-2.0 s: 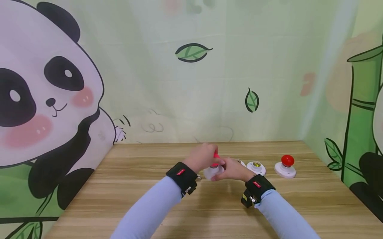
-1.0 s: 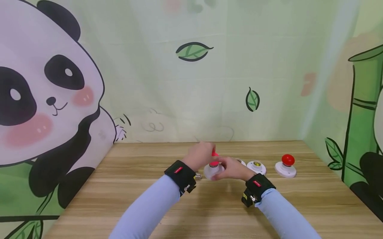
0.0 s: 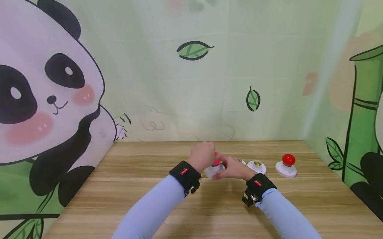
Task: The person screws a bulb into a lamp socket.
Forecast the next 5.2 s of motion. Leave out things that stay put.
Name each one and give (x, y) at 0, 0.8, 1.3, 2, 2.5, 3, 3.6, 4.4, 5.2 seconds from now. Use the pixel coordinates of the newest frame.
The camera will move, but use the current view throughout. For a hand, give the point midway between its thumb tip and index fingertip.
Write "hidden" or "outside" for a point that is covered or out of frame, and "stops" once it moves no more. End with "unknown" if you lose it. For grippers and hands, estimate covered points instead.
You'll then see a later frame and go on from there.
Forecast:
left hand: (212, 154) (215, 153) (212, 154) (213, 154) (213, 157) (213, 157) (215, 158) (216, 155) (160, 151)

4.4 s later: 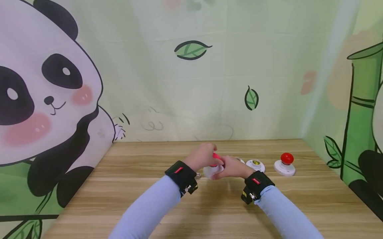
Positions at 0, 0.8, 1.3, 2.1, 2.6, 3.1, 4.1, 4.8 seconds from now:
pink light bulb: (215, 157) (215, 157) (226, 153) (311, 150) (316, 167) stops
white round lamp socket: (213, 171) (215, 169) (225, 164) (305, 159) (312, 178) stops
left hand: (214, 154) (158, 151) (152, 158) (154, 158) (153, 159) (154, 158) (159, 159) (161, 160)
right hand: (208, 167) (209, 164) (219, 158) (293, 156) (298, 169) (298, 146) (213, 179) (229, 150)

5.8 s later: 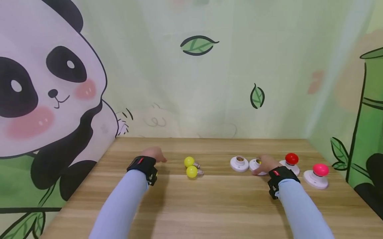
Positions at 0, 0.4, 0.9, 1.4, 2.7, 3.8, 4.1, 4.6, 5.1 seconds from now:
white round lamp socket: (257, 167) (257, 166) (258, 166) (252, 150) (218, 166) (215, 167) (215, 167) (213, 169) (213, 170)
yellow light bulb: (192, 172) (192, 172) (192, 172) (192, 172) (192, 172) (196, 169) (199, 147) (213, 155) (217, 157)
left hand: (164, 158) (166, 157) (166, 158) (167, 156) (191, 146) (193, 166) (199, 148) (211, 153) (214, 155)
right hand: (247, 163) (247, 163) (247, 163) (243, 148) (209, 162) (208, 163) (207, 164) stops

